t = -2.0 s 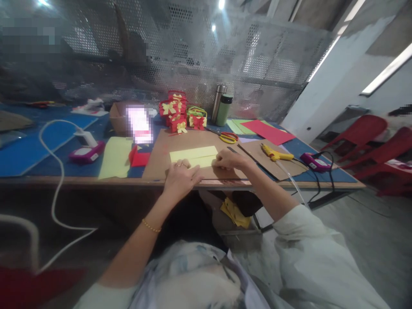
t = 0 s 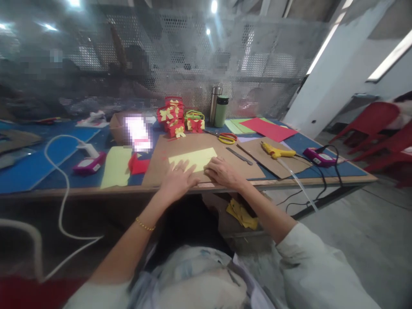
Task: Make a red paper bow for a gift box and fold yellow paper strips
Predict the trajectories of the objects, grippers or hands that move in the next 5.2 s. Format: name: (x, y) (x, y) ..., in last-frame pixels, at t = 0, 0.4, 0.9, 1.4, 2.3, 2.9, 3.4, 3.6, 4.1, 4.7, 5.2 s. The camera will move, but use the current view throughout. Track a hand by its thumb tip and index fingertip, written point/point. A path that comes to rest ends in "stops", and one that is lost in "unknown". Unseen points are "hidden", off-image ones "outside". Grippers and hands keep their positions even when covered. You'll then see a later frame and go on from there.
left hand: (197, 177)/(195, 166) (197, 178)/(194, 166) (196, 175)/(192, 165) (192, 172)/(181, 174) (190, 172)/(182, 171) (190, 172)/(183, 171) (190, 173)/(183, 169) (188, 171)/(183, 165) (171, 171)/(183, 165) (172, 173)/(188, 168) (173, 173)/(188, 168)
right hand: (204, 170)/(205, 173) (212, 169)/(214, 170) (202, 183)/(197, 174) (222, 158)/(219, 157) (223, 162)/(222, 166) (246, 188)/(252, 198) (234, 190)/(229, 192) (202, 186)/(195, 179) (200, 182)/(188, 178) (199, 183)/(192, 177) (202, 177)/(195, 176)

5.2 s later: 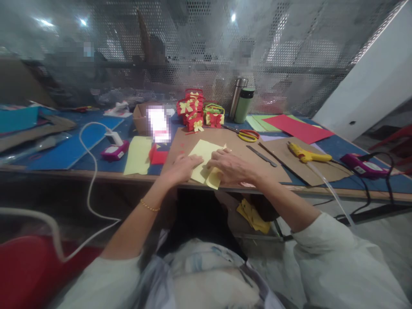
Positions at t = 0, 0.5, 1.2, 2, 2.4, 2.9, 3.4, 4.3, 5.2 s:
folded yellow paper sheet: (207, 162) (218, 164) (218, 159) stops
left hand: (190, 166)/(205, 162) (207, 181)/(208, 170) (197, 158)/(196, 160) (197, 151)/(196, 141) (196, 150)/(200, 148) stops
right hand: (218, 173)/(211, 172) (239, 182)/(236, 178) (241, 168)/(240, 175) (239, 155)/(237, 150) (238, 157)/(235, 159) stops

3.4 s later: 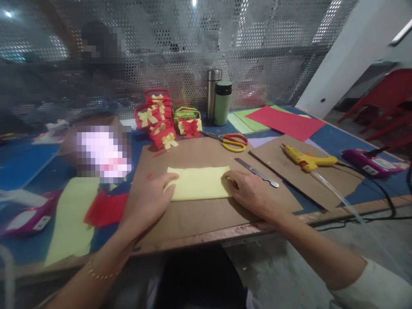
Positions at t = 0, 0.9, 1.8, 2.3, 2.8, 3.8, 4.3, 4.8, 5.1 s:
left hand: (170, 184)/(176, 177) (171, 185)/(178, 177) (172, 183)/(179, 176) (171, 183)/(178, 176) (172, 183)/(179, 179) (174, 182)/(174, 183) (173, 183)/(179, 180) (173, 184)/(188, 175) (174, 183)/(188, 175)

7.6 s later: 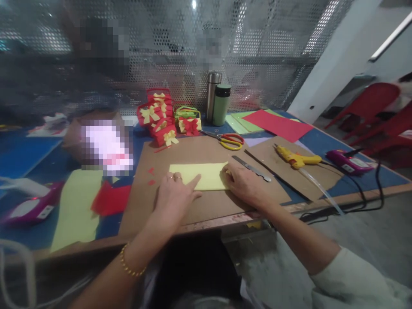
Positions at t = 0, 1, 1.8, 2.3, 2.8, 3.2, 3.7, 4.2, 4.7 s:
left hand: (197, 192)/(197, 176) (199, 190)/(198, 175) (214, 177)/(188, 174) (204, 182)/(187, 172) (181, 186)/(181, 178) (163, 186)/(180, 174) (185, 198)/(186, 182) (192, 199)/(191, 183) (191, 200)/(192, 184)
right hand: (228, 175)/(224, 175) (228, 196)/(217, 192) (228, 198)/(220, 189) (231, 193)/(220, 191) (231, 193)/(219, 190) (233, 193)/(220, 189) (230, 197)/(220, 189) (224, 196)/(206, 189) (235, 195)/(230, 200)

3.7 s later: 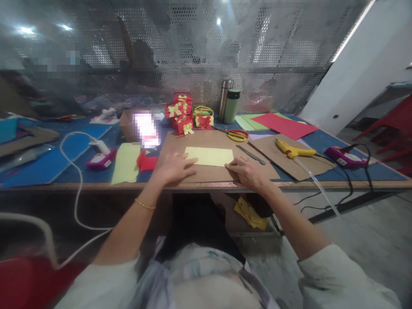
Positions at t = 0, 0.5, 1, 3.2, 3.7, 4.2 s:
left hand: (195, 169)/(196, 160) (200, 170)/(200, 162) (199, 171)/(201, 162) (204, 166)/(200, 166) (189, 165)/(188, 165) unknown
right hand: (230, 173)/(223, 168) (225, 171)/(212, 166) (234, 170)/(230, 176) (223, 165)/(231, 170) stops

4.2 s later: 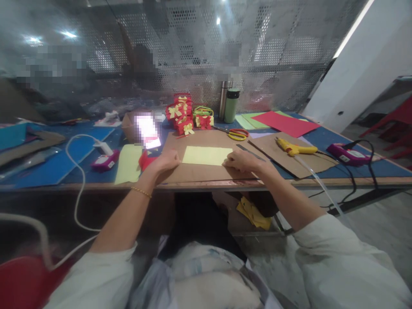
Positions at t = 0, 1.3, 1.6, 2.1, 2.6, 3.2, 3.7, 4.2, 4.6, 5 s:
folded yellow paper sheet: (208, 156) (208, 155) (208, 156) (208, 155) (209, 155) (208, 167) stops
right hand: (224, 164)/(232, 170) (225, 167)/(233, 169) (236, 167)/(245, 169) (231, 164)/(230, 167) (231, 163)/(231, 168) (231, 180)/(229, 181) (232, 175)/(231, 181) (231, 174)/(231, 180) (230, 174)/(233, 177) (234, 173)/(235, 176)

